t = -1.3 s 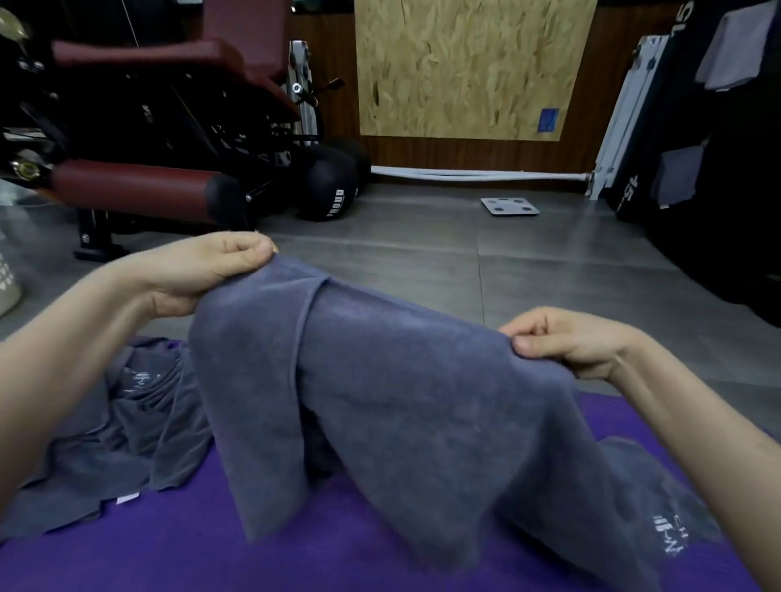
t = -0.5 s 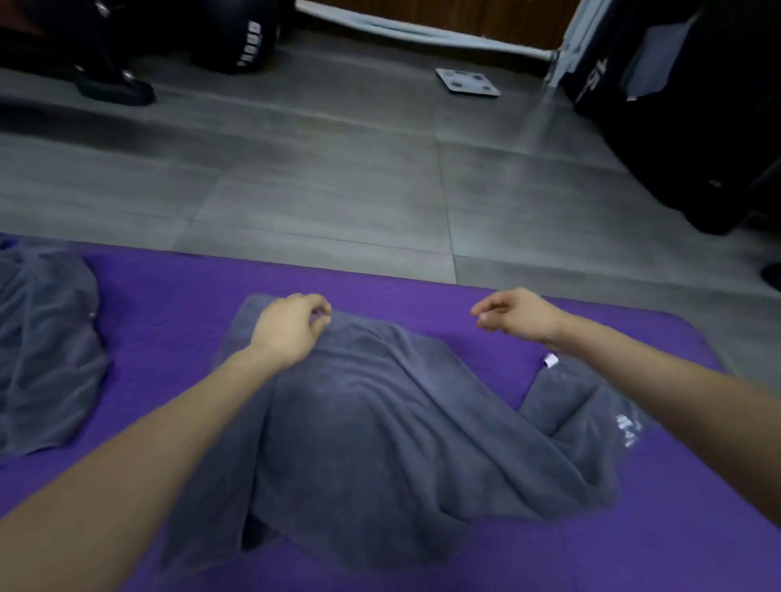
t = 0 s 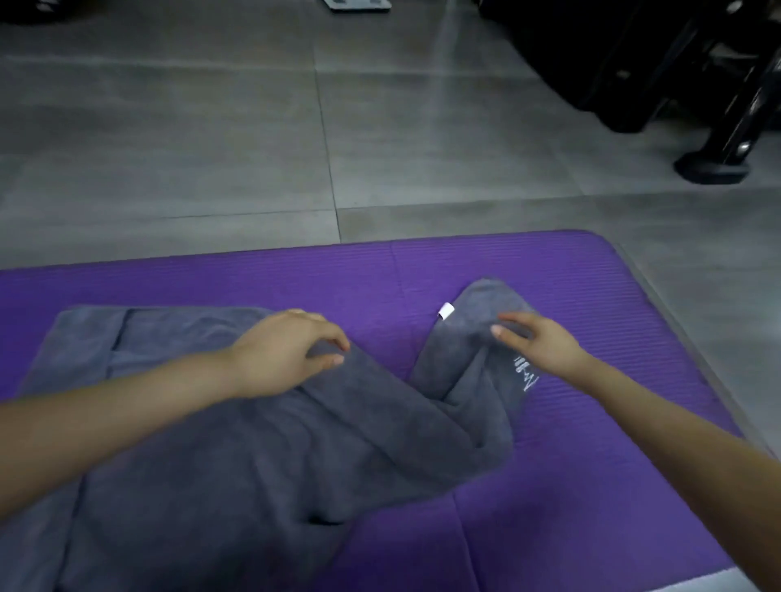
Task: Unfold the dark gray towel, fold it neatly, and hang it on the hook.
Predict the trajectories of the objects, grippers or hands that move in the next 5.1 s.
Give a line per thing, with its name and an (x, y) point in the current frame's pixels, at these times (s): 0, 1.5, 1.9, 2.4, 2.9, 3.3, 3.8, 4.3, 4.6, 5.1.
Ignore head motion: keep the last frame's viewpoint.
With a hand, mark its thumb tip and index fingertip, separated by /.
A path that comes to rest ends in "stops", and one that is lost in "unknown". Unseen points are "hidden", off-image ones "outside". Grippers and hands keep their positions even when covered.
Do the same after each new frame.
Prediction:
dark gray towel with white logo: (275, 439) (384, 404) (373, 375) (364, 368) (388, 370) (393, 387) (420, 406) (415, 412) (423, 421) (407, 416)
left hand: (350, 354)/(351, 344) (437, 296)/(434, 295) (438, 292)/(431, 284) (478, 435)/(478, 422) (518, 434)/(495, 415) (491, 439)/(475, 419) (412, 545)/(384, 534) (374, 545)/(371, 535) (301, 573)/(313, 546) outside
right hand: (487, 332)/(493, 322) (624, 313)/(633, 317) (625, 317)/(632, 316) (614, 385)/(619, 389) (645, 436)/(666, 412) (708, 429)/(714, 408) (497, 510)/(495, 492) (499, 503)/(498, 508) (478, 521)/(475, 527) (297, 591)/(309, 565)

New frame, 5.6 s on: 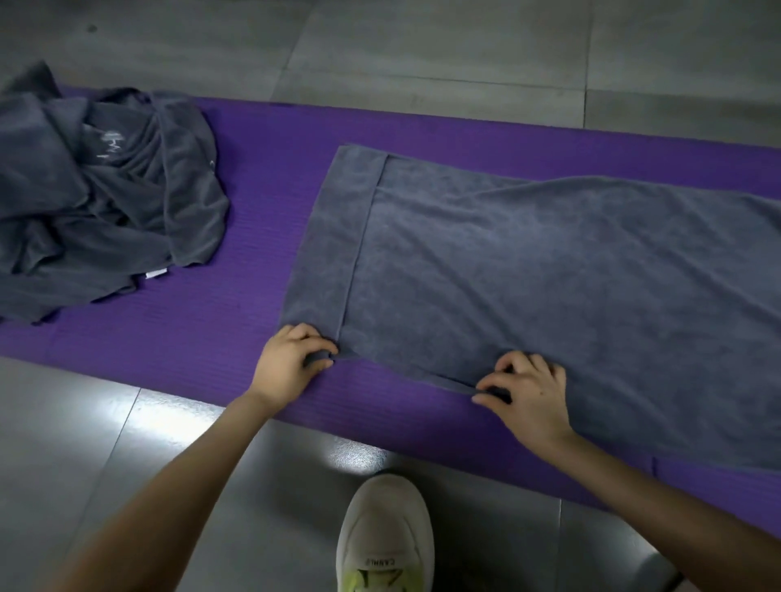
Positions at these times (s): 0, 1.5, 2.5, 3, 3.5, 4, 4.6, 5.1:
dark gray towel with white logo: (598, 299) (542, 295) (542, 295) (626, 285) (644, 295) (644, 294) (601, 300) (617, 298)
left hand: (334, 359)/(336, 353) (483, 189)/(475, 170) (753, 325)/(735, 301) outside outside outside outside outside
right hand: (471, 391)/(480, 391) (588, 221)/(595, 198) outside outside outside outside outside outside

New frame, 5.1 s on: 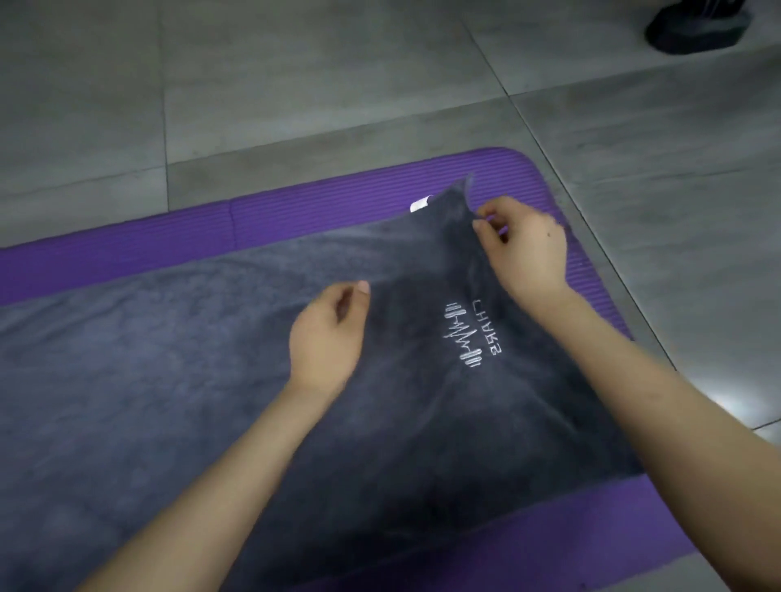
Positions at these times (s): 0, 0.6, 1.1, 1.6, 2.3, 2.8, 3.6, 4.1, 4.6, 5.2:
dark gray towel with white logo: (207, 415) (236, 435) (238, 430) (152, 440) (192, 439) (192, 439) (88, 472) (16, 484) (62, 460) (37, 473)
left hand: (361, 279)/(368, 295) (336, 285)/(333, 287) (317, 305)/(313, 307) (108, 251)/(86, 252) outside outside outside outside outside outside
right hand: (480, 221)/(481, 217) (416, 386)/(423, 359) (506, 476)/(520, 452) (332, 529)/(326, 542) (8, 515)/outside outside outside outside outside outside

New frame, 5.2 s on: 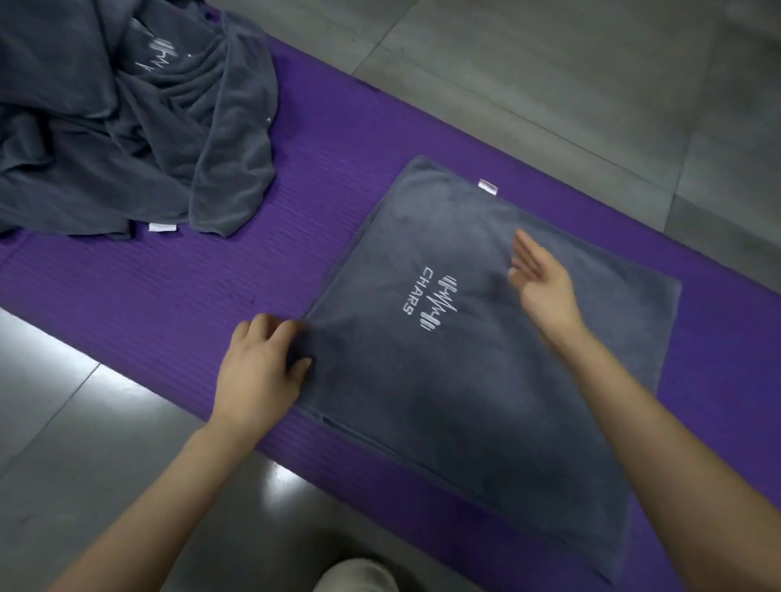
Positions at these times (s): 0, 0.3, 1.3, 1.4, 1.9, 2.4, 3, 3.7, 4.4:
dark gray towel with white logo: (488, 348) (486, 340) (482, 343) (495, 346) (444, 323) (427, 322) (429, 323) (410, 309) (487, 353)
left hand: (298, 370)/(295, 335) (290, 376)/(278, 349) (416, 401)/(425, 386) (424, 389)/(436, 382) (369, 349)/(384, 366) (398, 356)/(387, 354) (395, 360)/(395, 349) (296, 348)/(284, 338) (361, 276)/(366, 268)
right hand: (508, 279)/(516, 242) (596, 419)/(596, 400) (606, 530)/(639, 497) (606, 502)/(646, 456) (421, 385)/(448, 326) (485, 215)/(499, 221) (501, 200)/(506, 207) (521, 228)/(536, 217) (646, 395)/(657, 412)

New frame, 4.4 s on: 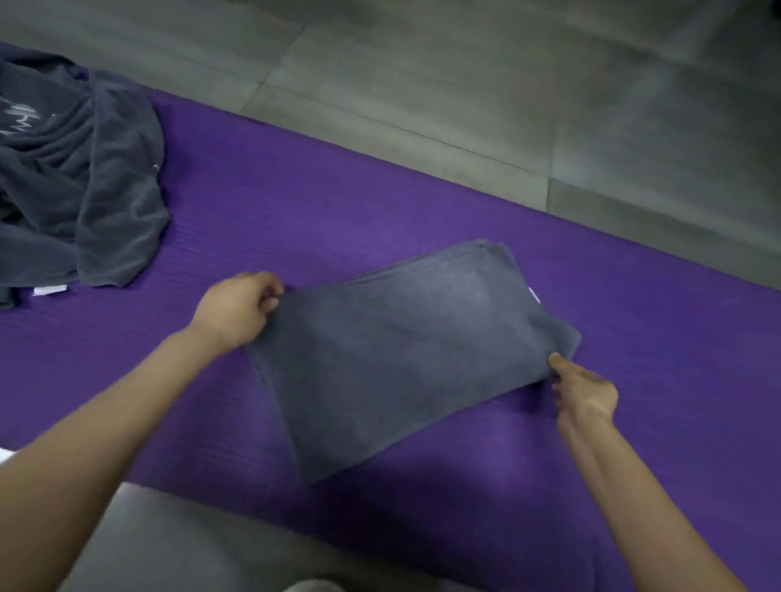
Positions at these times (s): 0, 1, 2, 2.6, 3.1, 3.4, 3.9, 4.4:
dark gray towel with white logo: (403, 348) (417, 371) (415, 368) (418, 361) (430, 425) (426, 389) (427, 395) (443, 404)
left hand: (269, 300)/(274, 291) (297, 446)/(328, 437) (297, 285)/(288, 270) (316, 458)/(319, 424) (299, 416)/(293, 397) (300, 315)/(297, 313) (390, 395)/(394, 372) (443, 445)/(434, 399)
right hand: (549, 354)/(559, 367) (569, 431)/(586, 438) (535, 294)/(539, 284) (524, 453)/(517, 418) (564, 443)/(557, 430) (548, 367)/(553, 356) (448, 431)/(447, 386) (457, 408)/(444, 389)

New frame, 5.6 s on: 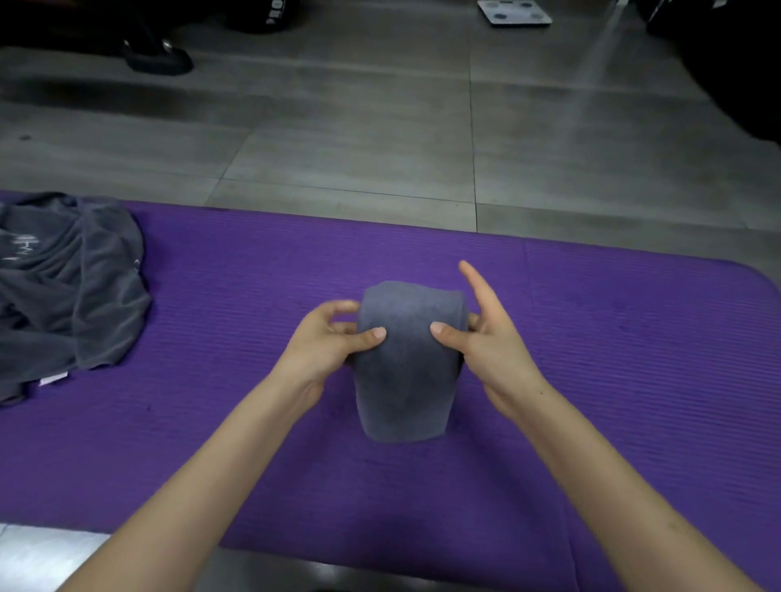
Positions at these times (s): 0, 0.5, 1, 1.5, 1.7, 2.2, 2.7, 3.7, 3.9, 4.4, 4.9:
dark gray towel with white logo: (410, 358) (419, 345) (466, 312) (530, 332) (680, 142) hidden hidden outside outside outside outside
left hand: (385, 332)/(372, 301) (394, 325)/(382, 281) (457, 281)/(438, 277) (495, 274)/(477, 292) (636, 48)/(563, 142) unknown
right hand: (428, 331)/(454, 261) (442, 325)/(428, 278) (503, 300)/(481, 271) (557, 297)/(541, 288) (721, 96)/(674, 113) unknown

